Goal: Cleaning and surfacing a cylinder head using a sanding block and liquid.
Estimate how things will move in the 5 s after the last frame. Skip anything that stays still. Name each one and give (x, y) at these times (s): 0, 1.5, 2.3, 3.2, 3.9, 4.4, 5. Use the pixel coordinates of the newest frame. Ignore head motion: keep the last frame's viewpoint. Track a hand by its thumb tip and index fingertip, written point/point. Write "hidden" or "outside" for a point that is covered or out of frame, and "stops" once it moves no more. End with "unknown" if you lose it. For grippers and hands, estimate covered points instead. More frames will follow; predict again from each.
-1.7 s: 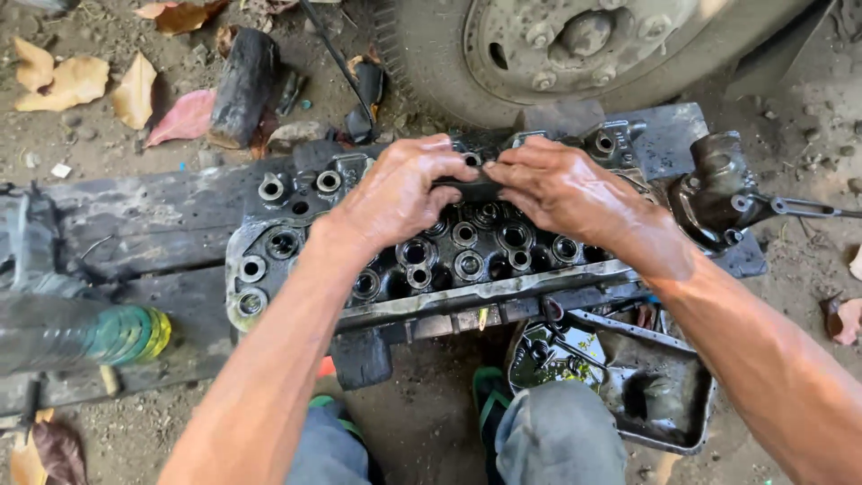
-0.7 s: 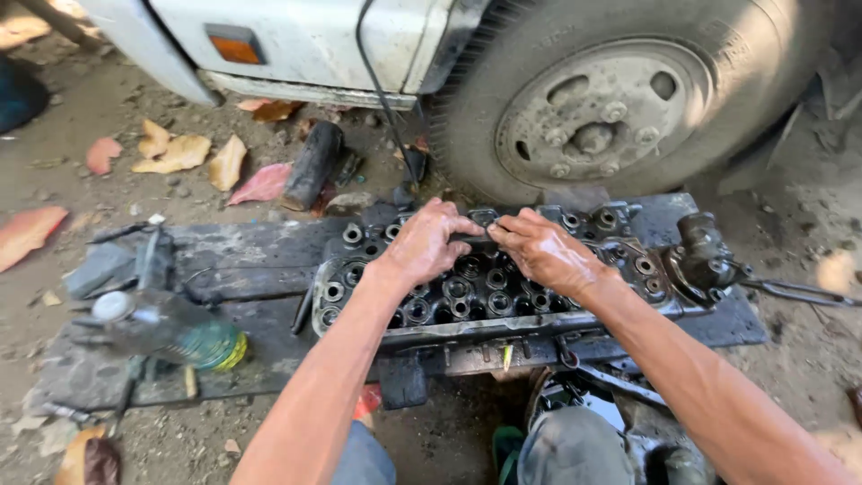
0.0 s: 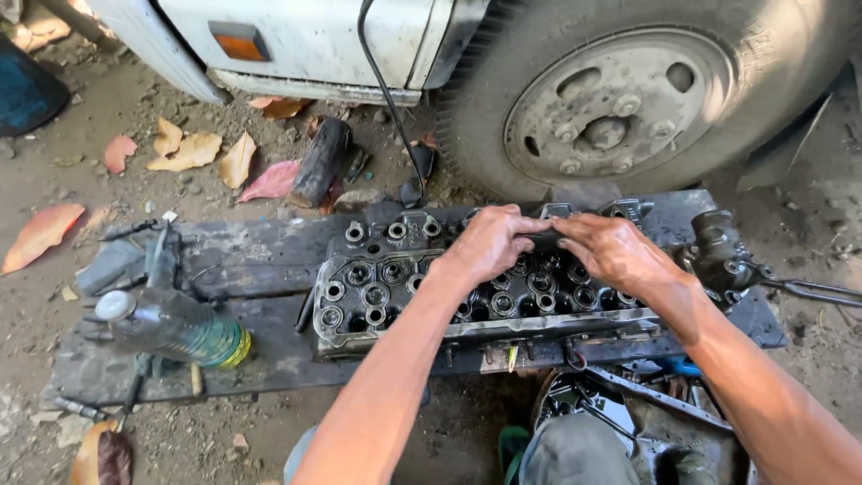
dark gray sanding block: (544, 238) (471, 237) (505, 236) (383, 241) (454, 231) (394, 228) (412, 241)
left hand: (530, 240)/(532, 227) (457, 235)/(468, 221) (487, 229)/(489, 210) (366, 247)/(384, 234) (437, 224)/(431, 203) (382, 231)/(395, 218) (396, 243)/(413, 232)
right hand: (560, 239)/(544, 223) (496, 239)/(476, 218) (519, 238)/(504, 218) (405, 243)/(390, 226) (476, 231)/(459, 217) (419, 224)/(402, 206) (439, 241)/(423, 225)

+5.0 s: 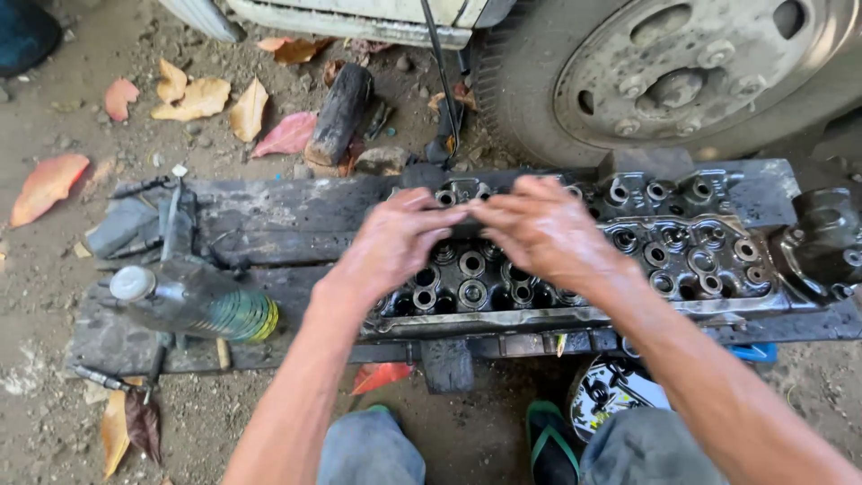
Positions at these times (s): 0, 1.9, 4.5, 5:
dark gray sanding block: (467, 226) (498, 215) (444, 220) (528, 211)
left hand: (449, 229)/(470, 216) (468, 219)/(492, 206) (417, 223)/(438, 208) (497, 213)/(516, 201)
right hand: (497, 228)/(479, 208) (515, 222)/(504, 216) (482, 238)/(465, 202) (543, 216)/(534, 209)

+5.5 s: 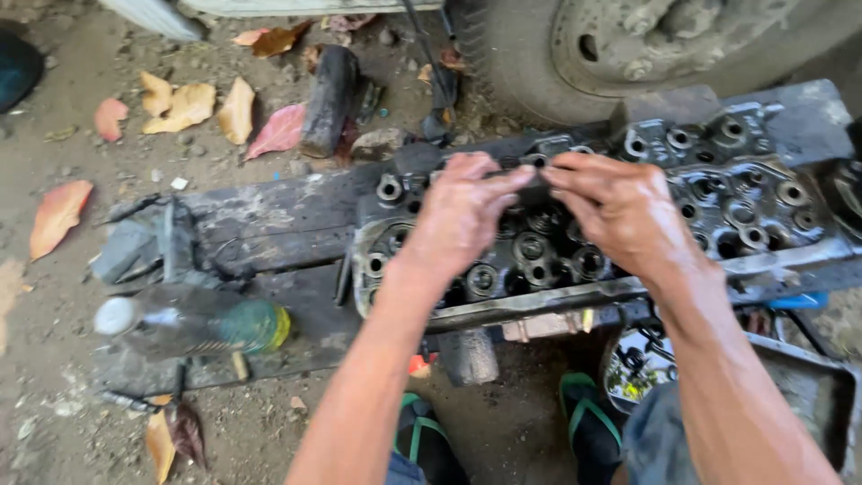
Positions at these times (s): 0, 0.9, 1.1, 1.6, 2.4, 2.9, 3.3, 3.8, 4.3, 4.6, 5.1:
dark gray sanding block: (533, 191) (382, 221) (477, 197) (447, 216) (551, 196) (568, 196) (502, 196) (534, 192) (552, 188) (643, 181) (650, 177)
left hand: (504, 195)/(524, 178) (365, 226)/(382, 205) (455, 203)/(475, 188) (427, 221)/(447, 202) (523, 202)/(545, 185) (538, 199)/(560, 181) (488, 207)/(511, 185) (522, 202)/(547, 181) (534, 198)/(562, 179) (608, 184)/(635, 168) (621, 183)/(649, 165)
right hand: (554, 194)/(543, 185) (417, 212)/(400, 211) (505, 193)/(486, 189) (481, 211)/(465, 211) (581, 198)/(564, 194) (592, 190)/(579, 186) (540, 200)/(525, 197) (569, 200)/(555, 192) (588, 192)/(576, 186) (664, 183)/(656, 172) (672, 180)/(667, 168)

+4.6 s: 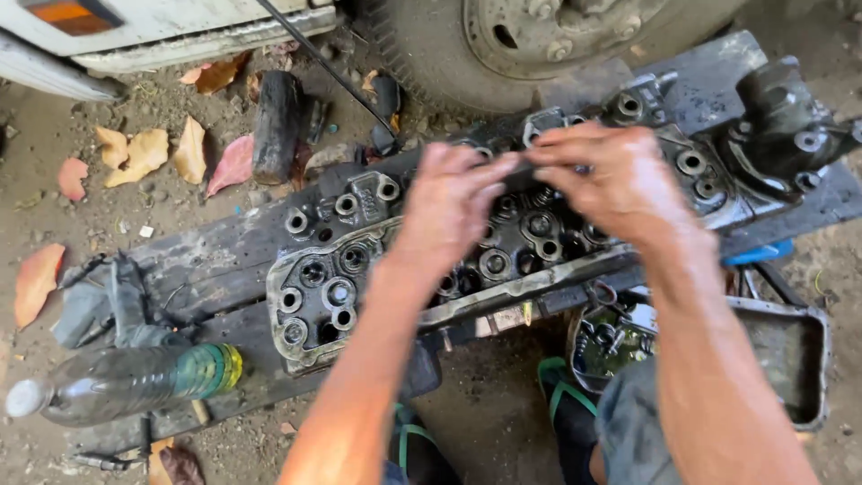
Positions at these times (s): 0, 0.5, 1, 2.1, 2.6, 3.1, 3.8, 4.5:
dark gray sanding block: (520, 175) (524, 171) (528, 171) (436, 201) (532, 164) (558, 157) (599, 115) (591, 128)
left hand: (489, 183)/(509, 164) (499, 181)/(519, 159) (500, 184)/(522, 162) (424, 207)/(442, 183) (544, 176)/(549, 145) (565, 177)/(564, 147) (593, 133)/(616, 113) (584, 143)/(616, 115)
right hand: (539, 173)/(528, 165) (545, 170)/(535, 160) (547, 172)/(534, 164) (474, 192)/(456, 188) (567, 161)/(551, 153) (583, 163)/(573, 148) (840, 27)/(810, 50) (787, 55)/(780, 115)

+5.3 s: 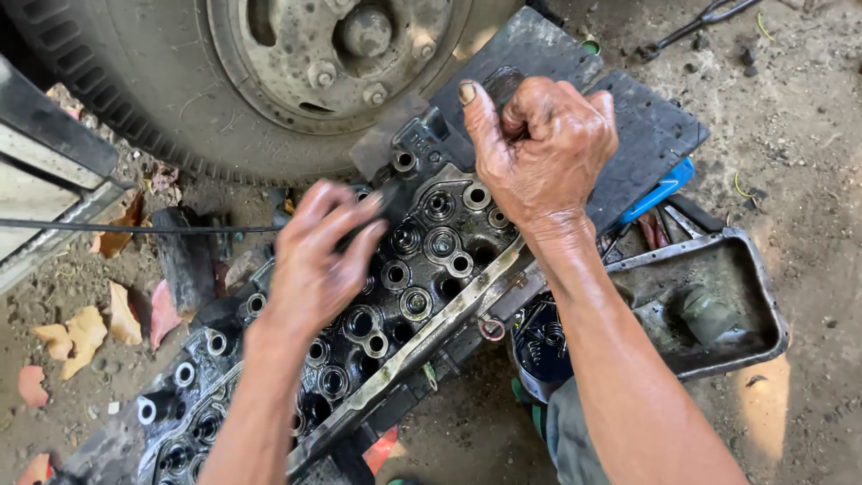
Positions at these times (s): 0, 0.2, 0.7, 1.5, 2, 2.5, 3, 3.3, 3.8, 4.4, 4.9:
dark gray sanding block: (369, 217) (337, 257) (341, 252) (278, 302) (246, 331) (170, 315) outside outside outside outside outside
left hand: (381, 225)/(384, 199) (350, 262)/(350, 240) (347, 258)/(346, 233) (292, 308)/(284, 284) (269, 330)/(259, 305) (187, 323)/(165, 307) outside outside outside outside outside
right hand: (471, 88)/(516, 140) (468, 87)/(513, 146) (464, 81)/(514, 143) (478, 79)/(518, 135) (478, 80)/(520, 136) (486, 75)/(523, 130) (242, 394)/(265, 381) (261, 370)/(291, 354) (260, 378)/(289, 358) (252, 384)/(286, 356) (258, 377)/(286, 355)

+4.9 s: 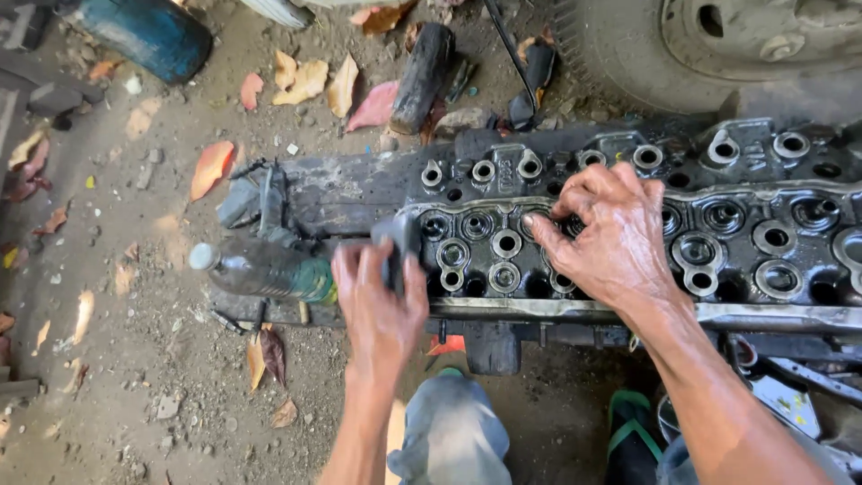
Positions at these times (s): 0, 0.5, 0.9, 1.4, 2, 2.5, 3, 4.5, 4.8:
dark gray sanding block: (396, 251) (394, 195) (396, 207) (402, 241) (392, 209) (386, 211) (402, 271) (405, 214) (407, 228)
left hand: (410, 259)/(395, 243) (405, 210)/(392, 198) (405, 224)/(396, 210) (414, 251)/(402, 234) (408, 237)/(393, 222) (403, 225)/(387, 212) (416, 275)/(399, 260) (421, 237)/(404, 219) (426, 235)/(406, 220)
right hand: (527, 219)/(558, 222) (531, 217)/(559, 219) (532, 217)/(560, 216) (535, 222)/(563, 221) (537, 224)/(565, 225) (540, 221)/(568, 224) (543, 224)/(572, 228) (545, 222)/(577, 226) (542, 224)/(570, 222)

